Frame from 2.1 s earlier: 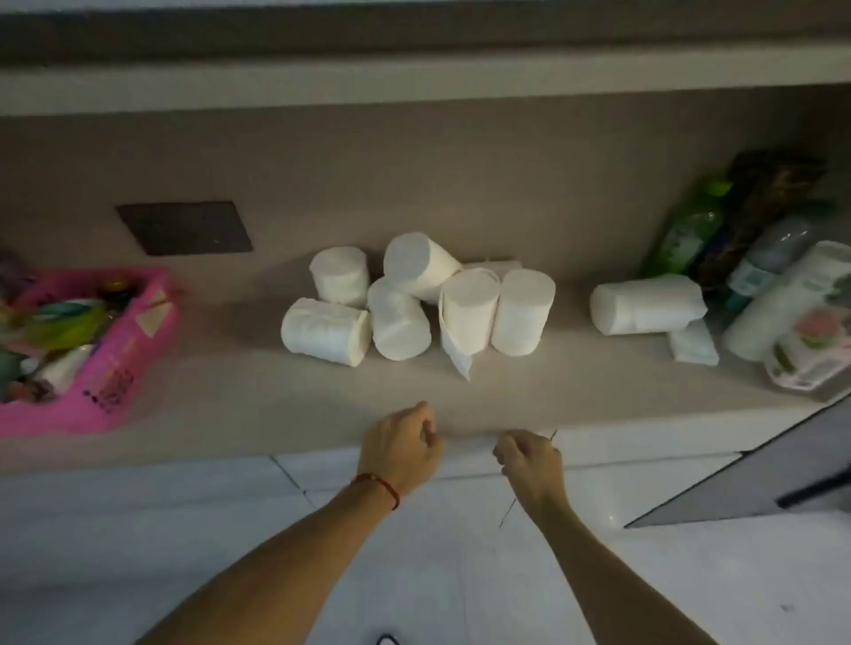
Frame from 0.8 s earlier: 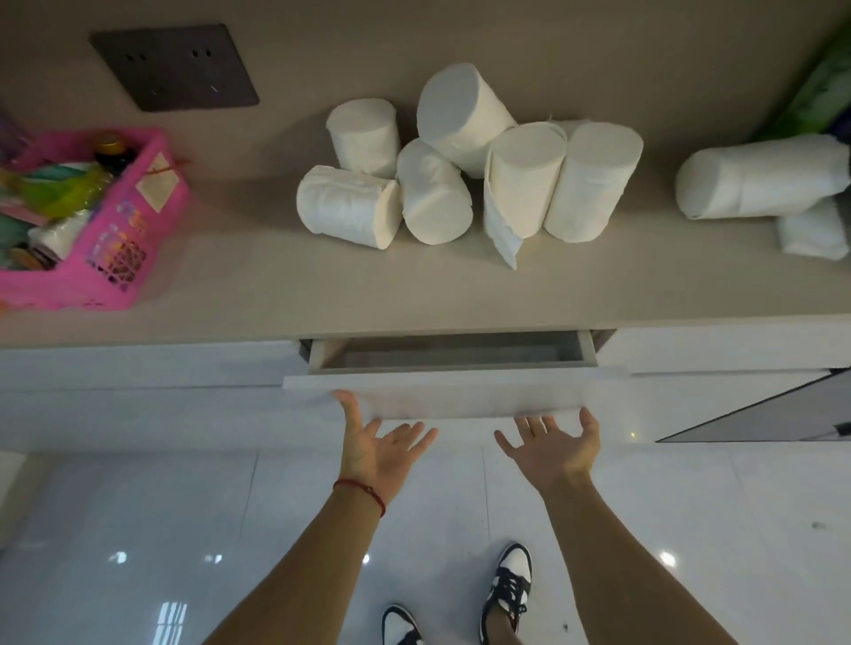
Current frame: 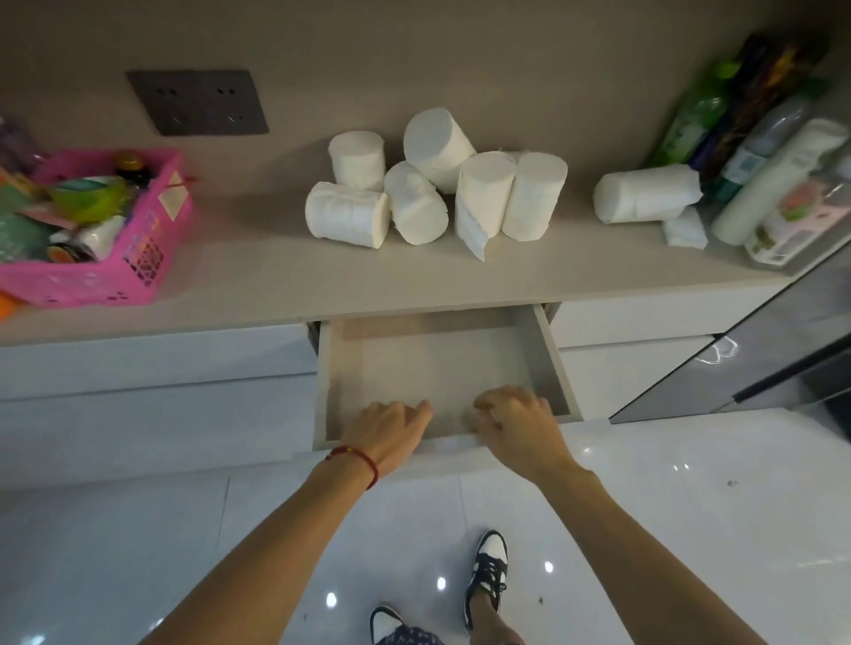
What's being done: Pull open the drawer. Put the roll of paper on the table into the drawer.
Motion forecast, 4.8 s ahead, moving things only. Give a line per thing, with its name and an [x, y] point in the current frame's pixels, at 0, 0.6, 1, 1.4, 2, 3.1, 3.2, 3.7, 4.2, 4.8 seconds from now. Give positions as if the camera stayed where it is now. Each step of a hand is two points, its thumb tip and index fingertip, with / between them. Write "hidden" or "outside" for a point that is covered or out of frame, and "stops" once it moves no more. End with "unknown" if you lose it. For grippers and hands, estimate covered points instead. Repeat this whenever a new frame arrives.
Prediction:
drawer with white front: [441, 379] [447, 427] stops
white paper roll: [535, 197] [535, 197] [535, 197] [533, 198] [531, 288] [516, 348] stops
white paper roll with loose sheet: [484, 195] [484, 195] [484, 195] [484, 195] [484, 195] [484, 188] [491, 191] [499, 219] [477, 309] [460, 338]
left hand: [414, 403]/[411, 423] [445, 378]/[449, 369] [496, 196]/[492, 177] [502, 195]/[504, 166] [507, 282]/[505, 249] [483, 310]/[487, 302] [479, 262]/[472, 249] [461, 202]/[459, 214] [403, 278]/[411, 277] [441, 299]/[449, 300]
right hand: [488, 412]/[478, 412] [505, 381]/[495, 388] [525, 203]/[543, 174] [523, 196]/[549, 151] [528, 289]/[534, 233] [474, 197]/[511, 173] [475, 178]/[517, 153] [492, 210]/[519, 166] [460, 277]/[478, 253] [451, 282]/[472, 290]

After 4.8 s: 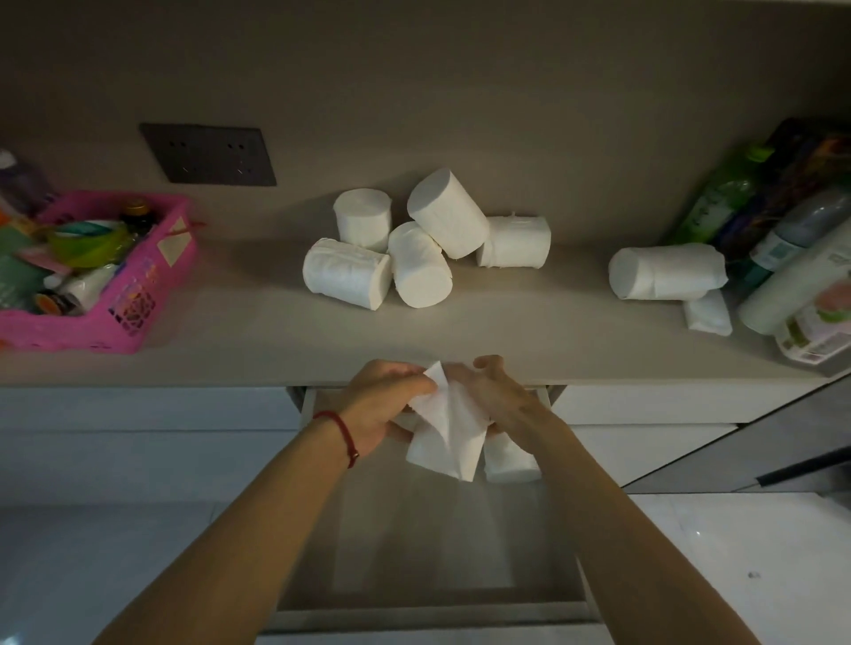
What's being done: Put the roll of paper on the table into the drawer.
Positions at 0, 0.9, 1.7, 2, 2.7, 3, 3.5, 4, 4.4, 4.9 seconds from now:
white paper roll: [420, 265] [420, 265] [420, 265] [420, 265] [423, 302] [416, 324] [365, 431] [377, 443] [410, 432] [412, 431]
left hand: [429, 388]/[439, 387] [474, 414]/[470, 424] [480, 433]/[433, 395] [453, 391]/[437, 395] [429, 286]/[397, 293] [418, 313]/[407, 319] [363, 433]/[346, 417] [393, 444]/[356, 431] [430, 436]/[384, 414] [417, 408]/[384, 399]
right hand: [442, 366]/[469, 368] [452, 407]/[473, 419] [498, 391]/[493, 401] [474, 325]/[470, 327] [451, 285]/[447, 295] [456, 315]/[448, 324] [419, 452]/[396, 438] [442, 453]/[440, 435] [451, 451]/[446, 428] [470, 402]/[462, 396]

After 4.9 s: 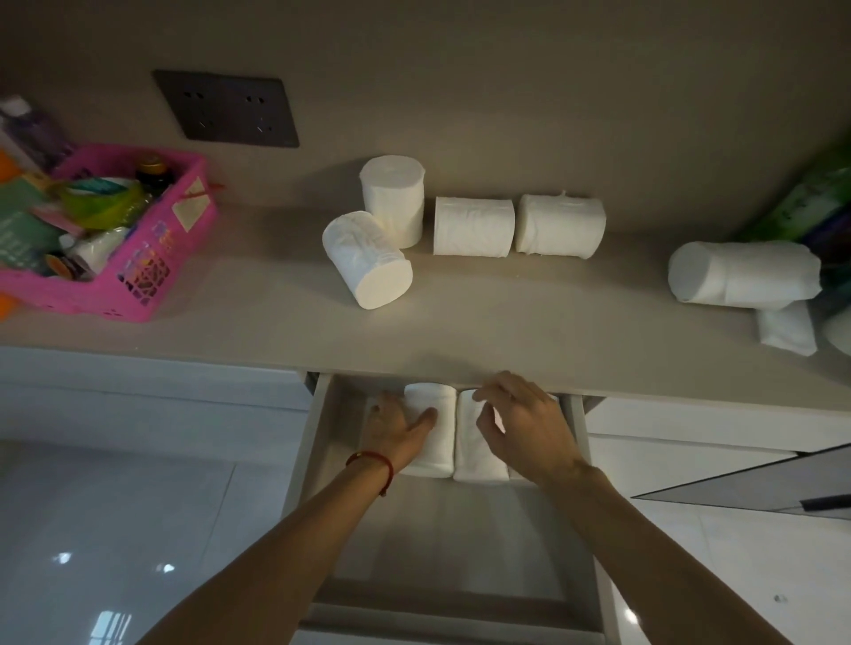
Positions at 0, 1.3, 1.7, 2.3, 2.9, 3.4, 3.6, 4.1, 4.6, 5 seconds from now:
white paper roll: [367, 259] [359, 361] [359, 418] [373, 418] stops
white paper roll: [473, 226] [445, 297] [450, 397] [452, 518] [346, 528] stops
white paper roll: [394, 199] [394, 199] [394, 199] [394, 199] [394, 199] [394, 199] [401, 197] [438, 237] [433, 366] [420, 521]
white paper roll: [560, 225] [560, 225] [560, 225] [560, 225] [560, 225] [560, 225] [560, 225] [556, 227] [523, 351] [505, 514]
left hand: [435, 407]/[401, 392] [387, 391]/[331, 340] [390, 444]/[325, 388] [382, 422]/[358, 384] [328, 439]/[348, 419] [395, 271]/[381, 235] [419, 228]/[390, 166] [457, 229]/[425, 184] [422, 336]/[393, 312] [409, 508]/[408, 454]
right hand: [494, 407]/[486, 401] [436, 335]/[469, 275] [433, 400]/[470, 368] [432, 506]/[454, 491] [320, 521]/[348, 532] [486, 331]/[481, 327] [520, 289]/[510, 283] [550, 258]/[563, 203] [527, 321]/[516, 333] [502, 494]/[506, 488]

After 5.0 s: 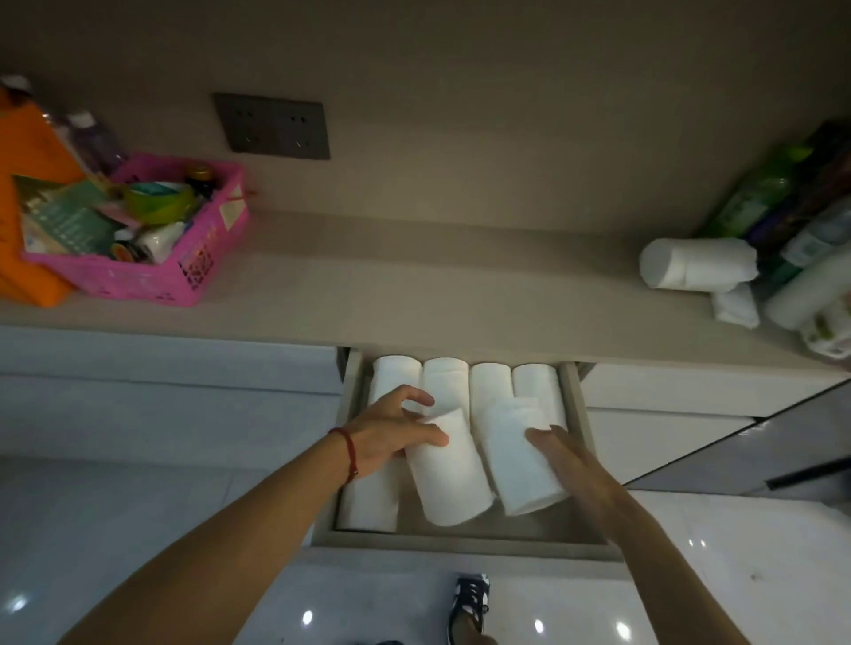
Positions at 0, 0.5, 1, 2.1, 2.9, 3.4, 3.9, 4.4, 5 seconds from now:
white paper roll: [448, 467] [436, 491] [428, 492] stops
white paper roll: [521, 455] [496, 492] [486, 494] stops
white paper roll with loose sheet: [698, 265] [698, 265] [698, 265] [685, 263] [536, 346] [510, 392] [503, 358] [538, 362] [555, 438]
left hand: [447, 440]/[437, 407] [455, 458]/[449, 446] [446, 469]/[436, 438] [636, 286]/[626, 276] [538, 343]/[527, 342] [503, 380]/[512, 363] [494, 333]/[491, 341] [510, 350]/[519, 361] [579, 429]/[528, 405]
right hand: [521, 428]/[521, 434] [483, 478]/[513, 474] [485, 481]/[494, 485] [681, 288]/[682, 239] [584, 360]/[581, 323] [607, 290]/[610, 289] [583, 352]/[575, 353] [540, 378]/[566, 339] [547, 412]/[547, 407]

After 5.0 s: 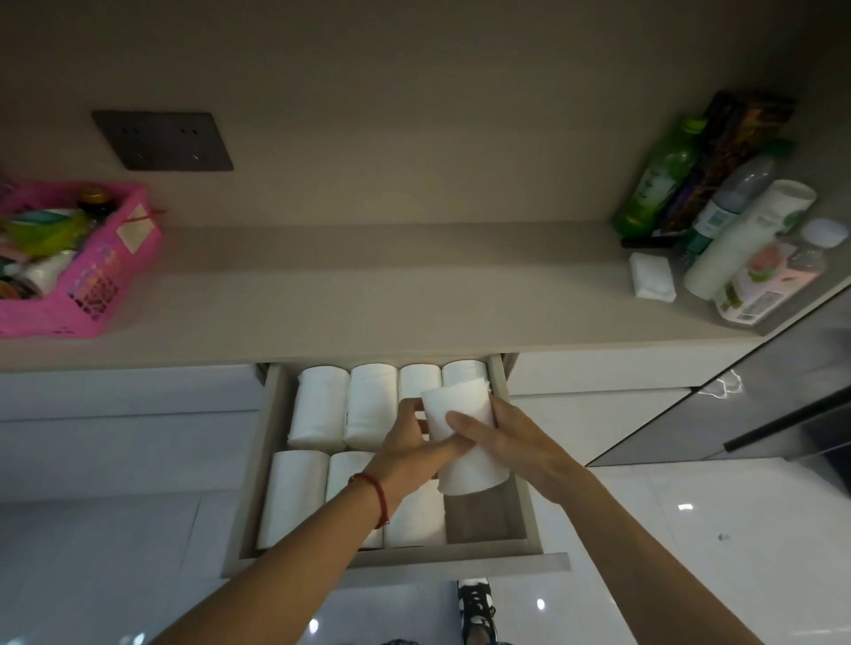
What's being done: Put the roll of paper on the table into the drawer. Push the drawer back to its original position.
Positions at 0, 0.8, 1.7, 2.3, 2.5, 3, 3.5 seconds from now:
drawer with white front: [386, 465] [386, 465] [385, 458] [392, 397] [394, 380] [400, 375] [399, 375]
white paper roll with loose sheet: [464, 436] [475, 496] [447, 371] [447, 371] [447, 371] hidden hidden
left hand: [477, 426]/[440, 404] [471, 474]/[458, 476] [374, 569]/[389, 480] [371, 428]/[352, 358] [371, 393]/[355, 339] [372, 363]/[360, 330] [353, 361]/[356, 328]
right hand: [448, 412]/[460, 405] [476, 459]/[492, 459] [445, 564]/[452, 510] [432, 422]/[453, 355] [435, 384]/[460, 336] [441, 361]/[459, 334] [441, 362]/[456, 339]

